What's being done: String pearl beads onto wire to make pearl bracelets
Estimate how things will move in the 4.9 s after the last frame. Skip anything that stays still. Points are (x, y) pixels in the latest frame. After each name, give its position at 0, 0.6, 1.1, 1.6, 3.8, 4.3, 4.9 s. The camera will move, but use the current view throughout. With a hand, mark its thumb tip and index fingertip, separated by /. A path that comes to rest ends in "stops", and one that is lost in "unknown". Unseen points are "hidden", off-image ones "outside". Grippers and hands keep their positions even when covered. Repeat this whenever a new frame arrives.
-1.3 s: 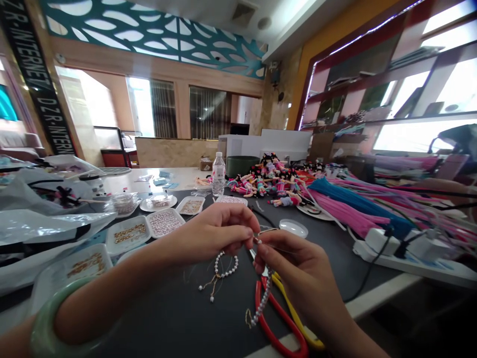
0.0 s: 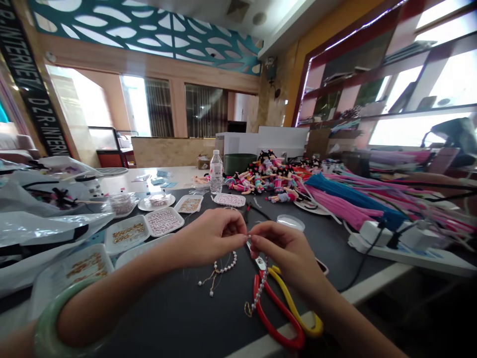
pearl strand on wire: (260, 284) (258, 274) (263, 304) (248, 294) (221, 303) (201, 289) (202, 289)
scissors with red and yellow handles: (274, 287) (274, 287) (274, 287) (265, 281) (299, 244) (260, 275) (254, 285)
left hand: (247, 238)/(243, 243) (246, 264)/(238, 268) (232, 272)/(223, 280) (228, 283)/(223, 285) (203, 252)/(200, 259) (203, 251)/(202, 255) (209, 254)/(207, 262)
right hand: (250, 237)/(248, 238) (254, 251)/(256, 249) (258, 255)/(254, 253) (272, 296)/(279, 292) (291, 257)/(303, 238) (255, 296)/(260, 265) (249, 311)/(248, 285)

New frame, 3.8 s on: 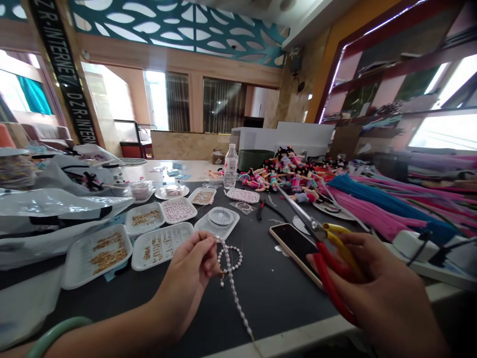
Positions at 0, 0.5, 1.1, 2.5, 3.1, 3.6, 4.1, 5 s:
pearl strand on wire: (234, 293) (215, 277) (215, 277) (214, 279) (215, 281) (215, 287) (213, 288) (213, 298)
scissors with red and yellow handles: (326, 244) (278, 272) (271, 281) (271, 283) (271, 284) (271, 286) (271, 287) (273, 290)
left hand: (217, 241)/(215, 248) (218, 240)/(217, 244) (223, 244)/(221, 251) (222, 251)/(218, 259) (227, 254)/(223, 264) (229, 259)/(225, 267) (230, 259)/(226, 267) (233, 266)/(231, 275)
right hand: (313, 257)/(327, 240) (269, 293)/(275, 262) (261, 306)/(261, 281) (266, 323)/(267, 297) (264, 343)/(258, 280) (265, 341)/(257, 280) (269, 322)/(267, 301) (270, 336)/(283, 306)

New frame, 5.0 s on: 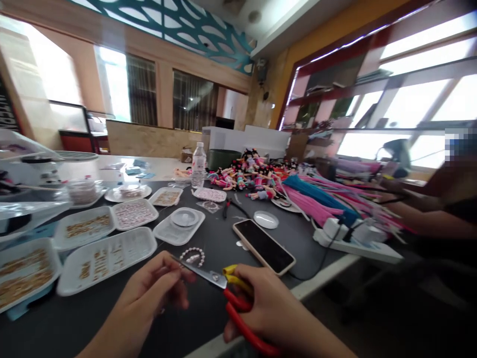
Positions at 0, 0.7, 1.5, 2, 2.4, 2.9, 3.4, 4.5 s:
pearl strand on wire: (162, 309) (188, 273) hidden hidden hidden hidden hidden hidden
scissors with red and yellow handles: (228, 286) (230, 286) (235, 279) (233, 285) (233, 286) (234, 283) stops
left hand: (188, 270)/(186, 280) (191, 270)/(186, 283) (197, 258)/(190, 272) (194, 261)/(191, 267) (194, 264)/(194, 266) (198, 263)/(197, 268) (199, 262)/(197, 269) (195, 263)/(195, 268)
right hand: (223, 333)/(237, 300) (224, 329)/(241, 299) (227, 320)/(240, 290) (228, 350)/(235, 290) outside/(237, 293) (224, 347)/(233, 290) (229, 336)/(227, 278) (224, 321)/(228, 279)

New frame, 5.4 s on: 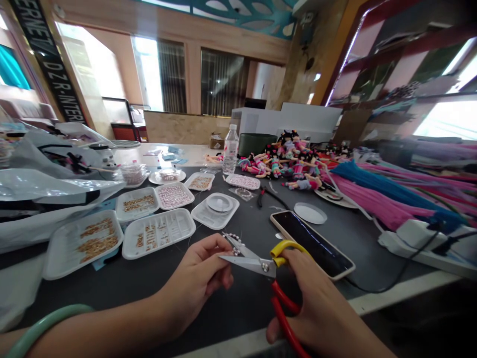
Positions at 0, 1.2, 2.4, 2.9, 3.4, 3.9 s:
scissors with red and yellow handles: (275, 271) (276, 276) (280, 279) (279, 277) (286, 266) (275, 278)
left hand: (237, 253)/(231, 258) (235, 254)/(234, 260) (238, 251)/(238, 255) (236, 251)/(235, 258) (227, 243)/(224, 253) (219, 235)/(218, 236)
right hand: (267, 326)/(271, 260) (264, 332)/(274, 283) (266, 314)/(277, 296) (271, 314)/(274, 276) (272, 316)/(283, 257) (264, 326)/(270, 282)

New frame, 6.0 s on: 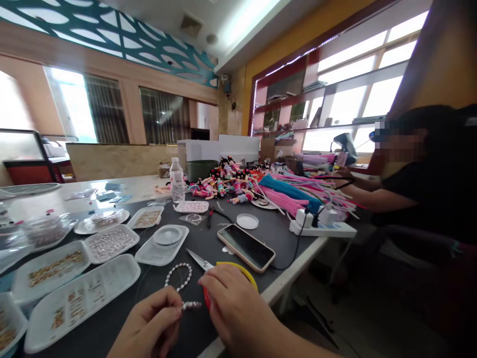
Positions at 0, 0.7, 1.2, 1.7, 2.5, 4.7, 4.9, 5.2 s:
pearl strand on wire: (190, 305) (191, 316) (198, 325) (202, 338) (202, 338) hidden hidden hidden
left hand: (186, 301)/(179, 319) (190, 309)/(184, 328) (191, 317)/(184, 336) (191, 323)/(184, 345) (191, 321)/(184, 341) unknown
right hand: (210, 303)/(196, 292) (191, 322)/(184, 318) (198, 325)/(193, 333) (197, 307)/(199, 308) (232, 253)/(242, 234) (252, 228)/(245, 229) (251, 231)/(244, 230) (250, 232)/(244, 232)

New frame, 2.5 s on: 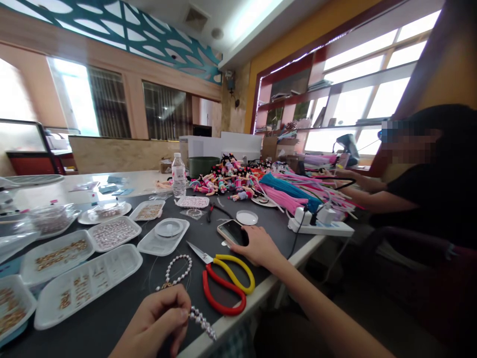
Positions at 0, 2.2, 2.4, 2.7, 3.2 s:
pearl strand on wire: (201, 321) hidden hidden hidden (205, 307)
right hand: (232, 247)/(241, 230) (251, 224)/(245, 224) (250, 227)/(244, 226) stops

